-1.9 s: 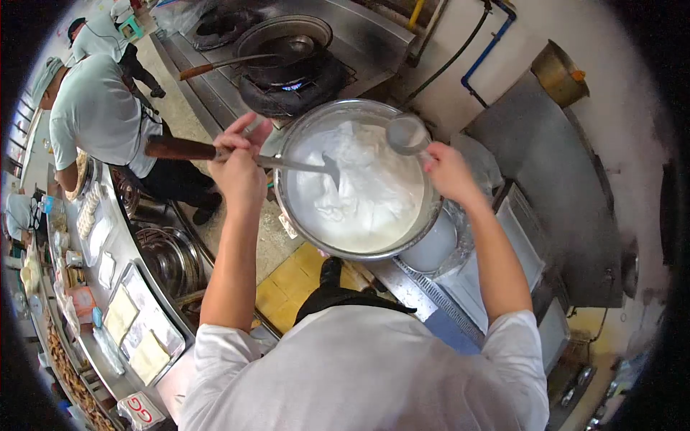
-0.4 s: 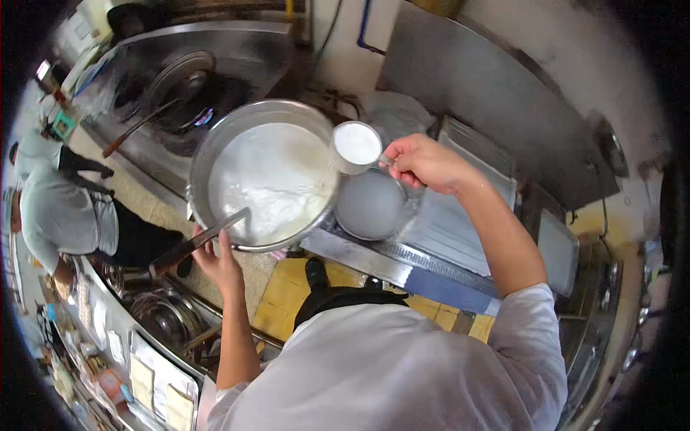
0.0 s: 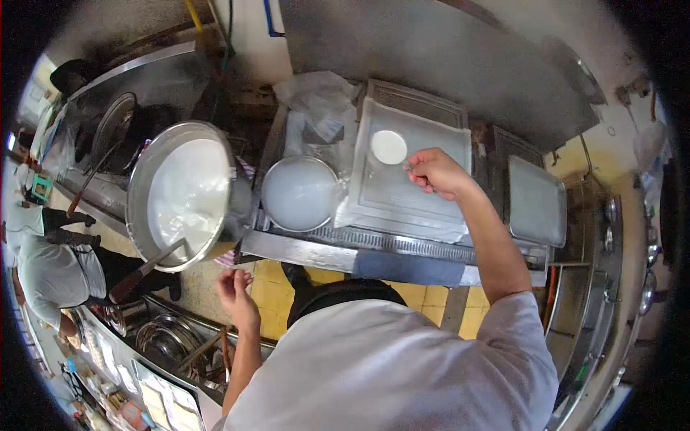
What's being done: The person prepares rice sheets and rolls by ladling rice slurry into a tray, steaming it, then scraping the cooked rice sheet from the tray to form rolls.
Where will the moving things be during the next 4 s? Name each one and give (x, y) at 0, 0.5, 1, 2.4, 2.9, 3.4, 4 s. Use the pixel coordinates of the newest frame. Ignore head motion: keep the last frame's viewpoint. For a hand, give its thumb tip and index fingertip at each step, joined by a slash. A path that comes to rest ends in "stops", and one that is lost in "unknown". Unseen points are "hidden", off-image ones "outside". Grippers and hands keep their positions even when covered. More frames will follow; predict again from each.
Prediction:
small metal scoop: (389, 150) (438, 167) (440, 179) (482, 158) (487, 168) (470, 160) (473, 122)
left hand: (236, 272)/(232, 272) (321, 248)/(316, 243) (316, 229)/(314, 224) (415, 171)/(391, 152) (449, 154)/(432, 132) (324, 173)/(314, 168) (302, 229)/(297, 223)
right hand: (414, 172)/(409, 172) (443, 184)/(442, 186) (447, 200)/(445, 200) (478, 201)/(480, 173) (483, 214)/(485, 187) (472, 196)/(468, 179) (479, 151)/(476, 134)

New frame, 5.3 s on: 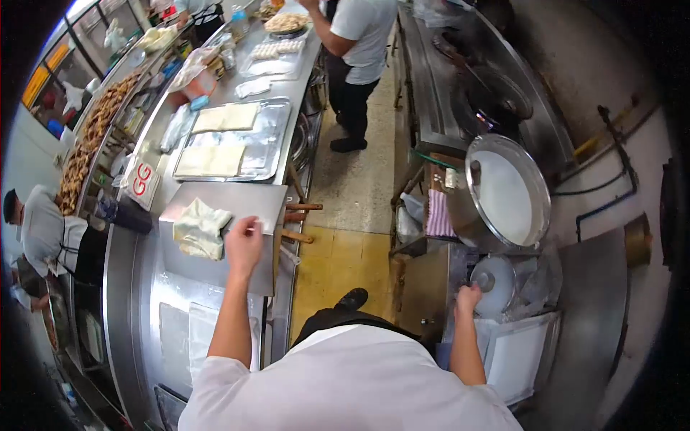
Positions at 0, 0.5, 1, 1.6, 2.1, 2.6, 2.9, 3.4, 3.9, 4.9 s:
steel steamer lid: (224, 235) (222, 233) (232, 244) (449, 334) (540, 379) (532, 377) (525, 372) (521, 363) stops
pale yellow rag: (201, 228) (203, 224) (208, 235) (447, 353) (553, 379) (549, 375) (542, 372) (539, 365) stops
left hand: (259, 224)/(257, 222) (203, 214)/(189, 222) (204, 228)/(191, 232) (431, 356)/(412, 359) (552, 381)/(556, 377) (552, 380)/(559, 372) (545, 378)/(553, 369) (534, 371)/(541, 362) (479, 355)/(481, 347) (448, 414)/(450, 407)
right hand: (465, 287)/(469, 283) (401, 274)/(403, 260) (409, 304)/(409, 297) (460, 403)/(463, 396) outside outside outside (512, 409)/(516, 406) (548, 360)/(552, 364) outside

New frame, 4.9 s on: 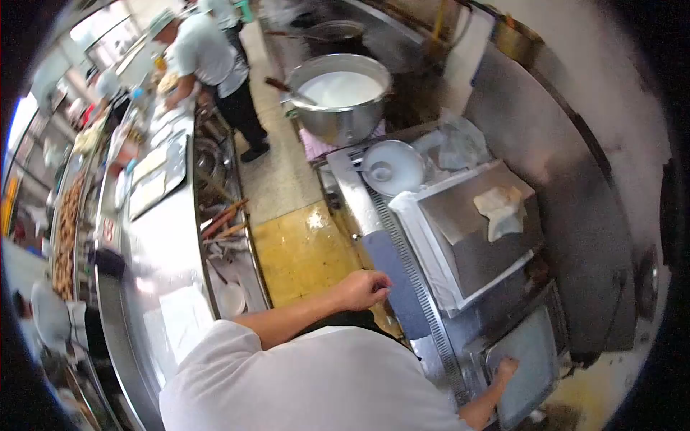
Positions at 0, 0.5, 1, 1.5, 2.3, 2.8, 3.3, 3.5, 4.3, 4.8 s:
white steaming cloth: (188, 321) (188, 321) (188, 321) (202, 331) (246, 314) (270, 319) (298, 363) (363, 381) (554, 362) (526, 367)
left hand: (388, 289)/(388, 282) (333, 310)/(334, 302) (227, 361)/(213, 362) (199, 373)/(200, 374) (256, 351)/(264, 357) (288, 365)/(296, 366) (311, 381)/(312, 379) (382, 410)/(391, 411) (572, 336)/(582, 319) (495, 361)/(496, 358)
right hand: (510, 357)/(507, 357) (425, 279)/(428, 257) (264, 310)/(257, 291) (206, 361)/(191, 360) (252, 259)/(253, 260) (324, 274)/(320, 275) (387, 397)/(385, 390) (407, 412)/(414, 394) (548, 417)/(553, 416) (509, 392)/(520, 383)

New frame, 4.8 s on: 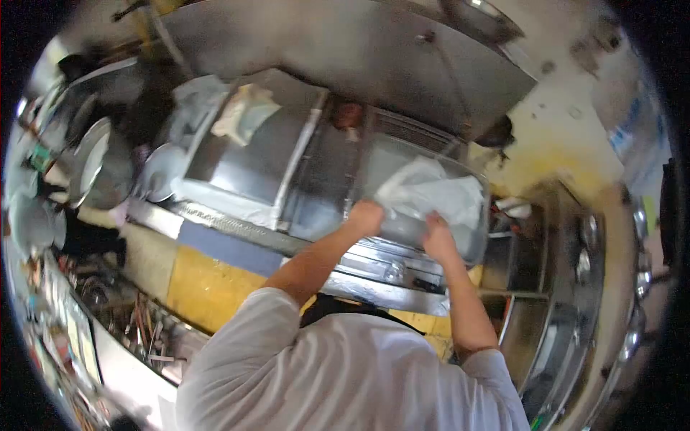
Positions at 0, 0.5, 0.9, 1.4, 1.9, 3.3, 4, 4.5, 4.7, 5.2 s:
white steaming cloth: (429, 196) (451, 208) (436, 215) (434, 217) (438, 229) (411, 222) (409, 190) (409, 186) (426, 212) (409, 214)
left hand: (374, 223)/(375, 220) (433, 220)/(430, 214) (426, 183)/(424, 178) (435, 179)/(436, 174) (443, 189)/(450, 185) (385, 207)/(378, 204) (382, 116)/(385, 112) (370, 112)/(369, 112) (416, 167)/(423, 163) (387, 216)/(381, 214)
right hand: (425, 235)/(428, 217) (431, 218)/(428, 212) (449, 227)/(444, 220) (451, 224)/(447, 213) (456, 213)/(454, 195) (452, 227)/(451, 223) (441, 202)/(435, 199) (449, 193)/(444, 187) (430, 177)/(425, 166) (439, 224)/(441, 218)

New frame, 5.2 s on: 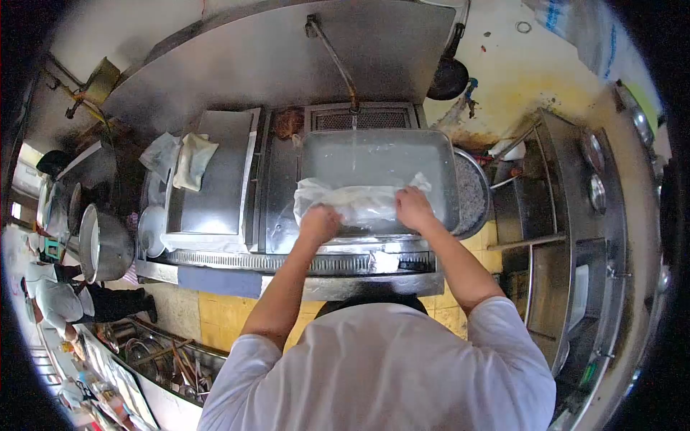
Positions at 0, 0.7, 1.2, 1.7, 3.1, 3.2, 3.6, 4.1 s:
white steaming cloth: (361, 201) (349, 193) (351, 207) (355, 204) (362, 212) (367, 208) (360, 187) (348, 196)
left hand: (336, 212)/(331, 211) (296, 147)/(296, 146) (315, 165)/(314, 161) (328, 177)/(334, 171) (407, 193)/(404, 171) (415, 179)/(413, 163) (360, 121)/(364, 111) (318, 149)/(321, 144)
right hand: (400, 201)/(401, 194) (398, 176)/(395, 171) (373, 173)/(365, 163) (357, 178)/(348, 168) (401, 173)/(396, 168) (411, 151)/(404, 140) (383, 181)/(376, 175) (385, 192)/(383, 191)

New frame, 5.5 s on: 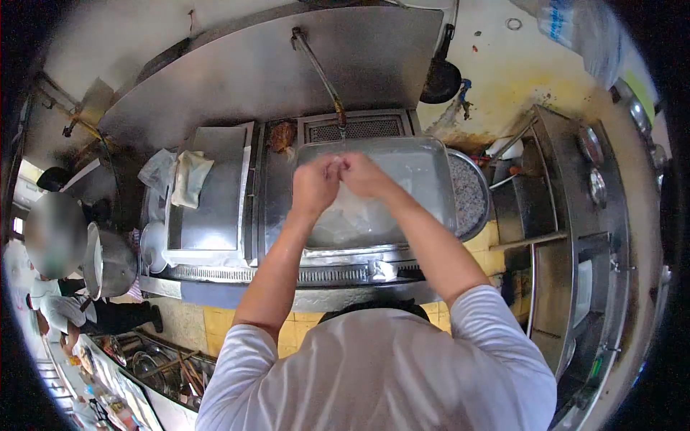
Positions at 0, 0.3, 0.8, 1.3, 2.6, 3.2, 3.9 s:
white steaming cloth: (347, 213) (336, 207) (348, 216) (340, 199) (333, 198) (347, 214) (326, 195)
left hand: (329, 163)/(329, 157) (281, 175)/(277, 175) (357, 168)/(355, 166) (280, 151)/(279, 149) (277, 148)/(277, 144) (335, 217)/(329, 213) (246, 154)/(250, 162)
right hand: (345, 169)/(339, 164) (400, 196)/(400, 192) (352, 173)/(347, 174) (396, 184)/(393, 183) (379, 173)/(378, 171) (391, 205)/(389, 199) (394, 186)/(389, 185)

